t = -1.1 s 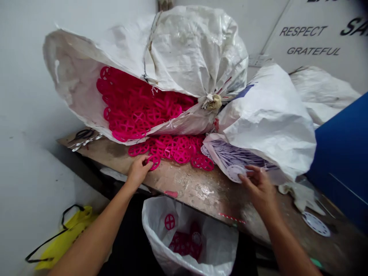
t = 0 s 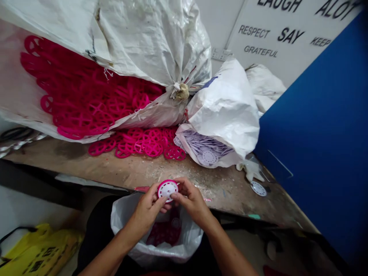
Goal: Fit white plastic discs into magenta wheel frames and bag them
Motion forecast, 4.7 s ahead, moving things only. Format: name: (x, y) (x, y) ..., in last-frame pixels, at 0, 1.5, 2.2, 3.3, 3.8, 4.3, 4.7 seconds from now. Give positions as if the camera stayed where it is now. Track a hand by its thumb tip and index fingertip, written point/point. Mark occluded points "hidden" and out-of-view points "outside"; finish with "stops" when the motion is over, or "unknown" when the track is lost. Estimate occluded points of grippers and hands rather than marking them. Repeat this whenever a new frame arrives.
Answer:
magenta wheel frame: hidden (169, 181) (173, 205) hidden hidden hidden hidden
white plastic disc: hidden (170, 186) (173, 206) hidden hidden hidden hidden
magenta wheel frame: hidden hidden hidden (150, 154) (164, 177) (170, 182) (171, 202)
white plastic disc: hidden hidden hidden (188, 166) (166, 178) (171, 185) (171, 204)
left hand: (169, 196)/(168, 187) (167, 179)/(171, 176) (173, 210)/(175, 197) (147, 161)/(150, 161) (160, 176)/(164, 171) (168, 185)/(169, 176) (170, 203)/(172, 193)
right hand: (172, 197)/(171, 185) (177, 181)/(171, 175) (183, 193)/(180, 183) (190, 166)/(190, 163) (173, 177)/(170, 168) (178, 179)/(174, 175) (183, 192)/(179, 182)

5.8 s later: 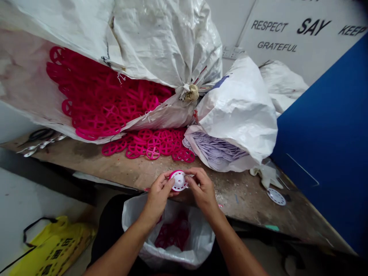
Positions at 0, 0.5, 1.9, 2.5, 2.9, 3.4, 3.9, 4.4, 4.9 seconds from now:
magenta wheel frame: (177, 180) (180, 187) hidden hidden hidden hidden hidden hidden hidden
magenta wheel frame: hidden hidden (174, 177) (178, 186) (179, 195) hidden hidden hidden hidden
white plastic disc: hidden hidden (188, 171) (179, 189) (179, 197) hidden hidden hidden hidden
magenta wheel frame: hidden hidden hidden hidden hidden hidden (171, 170) (175, 184) (176, 202)
white plastic disc: hidden hidden hidden hidden hidden hidden (186, 169) (176, 187) (176, 204)
left hand: (175, 178)/(176, 174) (180, 193)/(178, 178) (174, 175)/(173, 171) (176, 184)/(179, 177) (179, 204)/(180, 193) (133, 161)/(136, 159) (166, 171)/(167, 170) (173, 182)/(175, 175) (176, 208)/(176, 195)
right hand: (187, 176)/(184, 173) (187, 186)/(185, 181) (194, 172)/(196, 163) (186, 182)/(181, 178) (184, 200)/(182, 188) (215, 158)/(214, 155) (192, 169)/(191, 160) (183, 180)/(177, 176) (187, 197)/(183, 185)

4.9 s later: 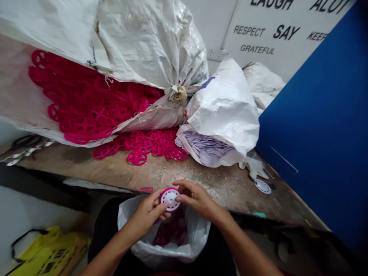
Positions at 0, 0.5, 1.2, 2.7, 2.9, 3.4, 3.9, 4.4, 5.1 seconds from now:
magenta wheel frame: (137, 158) (136, 158) (169, 181) hidden hidden hidden hidden hidden hidden
magenta wheel frame: hidden hidden (139, 157) (152, 164) (159, 174) (173, 183) (171, 188) (176, 217) hidden
white plastic disc: hidden hidden hidden hidden hidden (176, 180) (173, 190) (177, 217) hidden
left hand: (170, 203)/(171, 192) (133, 161)/(134, 161) (166, 181)/(170, 176) (149, 167)/(148, 170) (156, 176)/(154, 176) (167, 183)/(168, 179) (171, 191)/(172, 180) (171, 204)/(174, 191) (162, 152)/(159, 139)

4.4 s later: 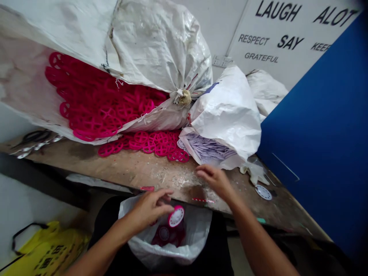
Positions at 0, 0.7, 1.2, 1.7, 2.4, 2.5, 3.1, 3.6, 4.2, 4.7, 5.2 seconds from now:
magenta wheel frame: hidden hidden (164, 155) (173, 181) (175, 193) (178, 203) hidden hidden hidden hidden hidden
white plastic disc: hidden (206, 163) (222, 164) (176, 180) (175, 195) (179, 203) hidden hidden hidden hidden hidden
magenta wheel frame: hidden hidden hidden (150, 152) (150, 152) (150, 152) (149, 152) (156, 172) (158, 180) (167, 189) (171, 185)
left hand: (171, 204)/(174, 191) (163, 153)/(161, 140) (163, 154)/(161, 149) (173, 178)/(173, 175) (177, 201)/(177, 190) (176, 204)/(177, 193) (150, 157)/(152, 157) (150, 161)/(153, 159) (158, 179)/(160, 167) (167, 184)/(166, 179) (170, 186)/(171, 179)
right hand: (197, 175)/(194, 173) (205, 165)/(206, 158) (214, 161)/(216, 162) (182, 178)/(178, 172) (181, 195)/(180, 184) (190, 185)/(188, 179) (207, 167)/(205, 159) (208, 164)/(210, 158) (176, 183)/(178, 179) (175, 184)/(174, 179) (180, 182)/(176, 179)

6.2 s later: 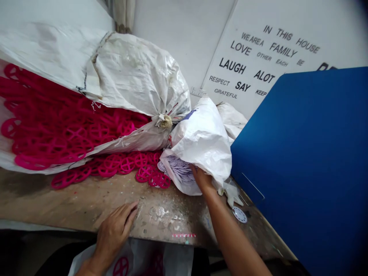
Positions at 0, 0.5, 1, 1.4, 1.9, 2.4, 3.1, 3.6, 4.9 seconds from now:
magenta wheel frame: hidden hidden hidden hidden hidden hidden hidden (158, 182) (155, 222)
white plastic disc: hidden hidden hidden hidden hidden hidden hidden (196, 184) (155, 225)
left hand: (137, 213)/(140, 204) (137, 215)/(140, 206) (137, 215)/(140, 206) (137, 216)/(140, 207) (137, 216)/(140, 207) (136, 216)/(140, 206) (155, 181)/(161, 171) (153, 192)/(157, 191) (154, 233)/(154, 219)
right hand: (190, 166)/(192, 160) (185, 176)/(180, 172) (175, 175)/(175, 168) (174, 181)/(169, 173) (181, 150)/(178, 136) (178, 150)/(177, 139) (189, 189)/(188, 183) (199, 186)/(197, 178) (162, 225)/(160, 214)

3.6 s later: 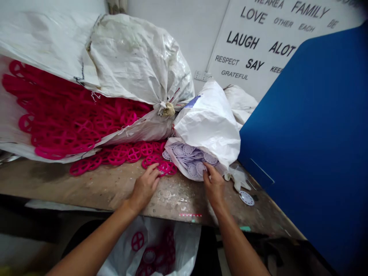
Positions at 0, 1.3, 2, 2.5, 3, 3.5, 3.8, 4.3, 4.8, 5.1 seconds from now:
magenta wheel frame: (163, 169) (161, 203) hidden hidden hidden hidden hidden hidden hidden hidden
white plastic disc: (201, 169) (162, 206) hidden hidden hidden hidden hidden hidden hidden hidden
magenta wheel frame: hidden hidden hidden (155, 180) (151, 185) (152, 199) (157, 206) (157, 206) (159, 208) (157, 236)
white plastic disc: hidden hidden hidden (183, 177) (175, 187) (169, 196) (168, 196) (158, 213) (159, 211) (155, 237)
left hand: (159, 177)/(163, 176) (160, 212)/(160, 201) (147, 172)/(151, 170) (151, 192)/(154, 193) (146, 187)/(145, 186) (154, 205)/(150, 206) (157, 209)/(153, 191) (155, 207)/(160, 200) (158, 216)/(156, 201) (146, 215)/(148, 204)
right hand: (204, 172)/(202, 164) (168, 206)/(165, 196) (195, 174)/(191, 164) (187, 176)/(186, 175) (179, 187)/(180, 184) (175, 194)/(175, 191) (175, 195)/(175, 188) (164, 204)/(158, 198) (163, 215)/(162, 206) (191, 182)/(188, 182)

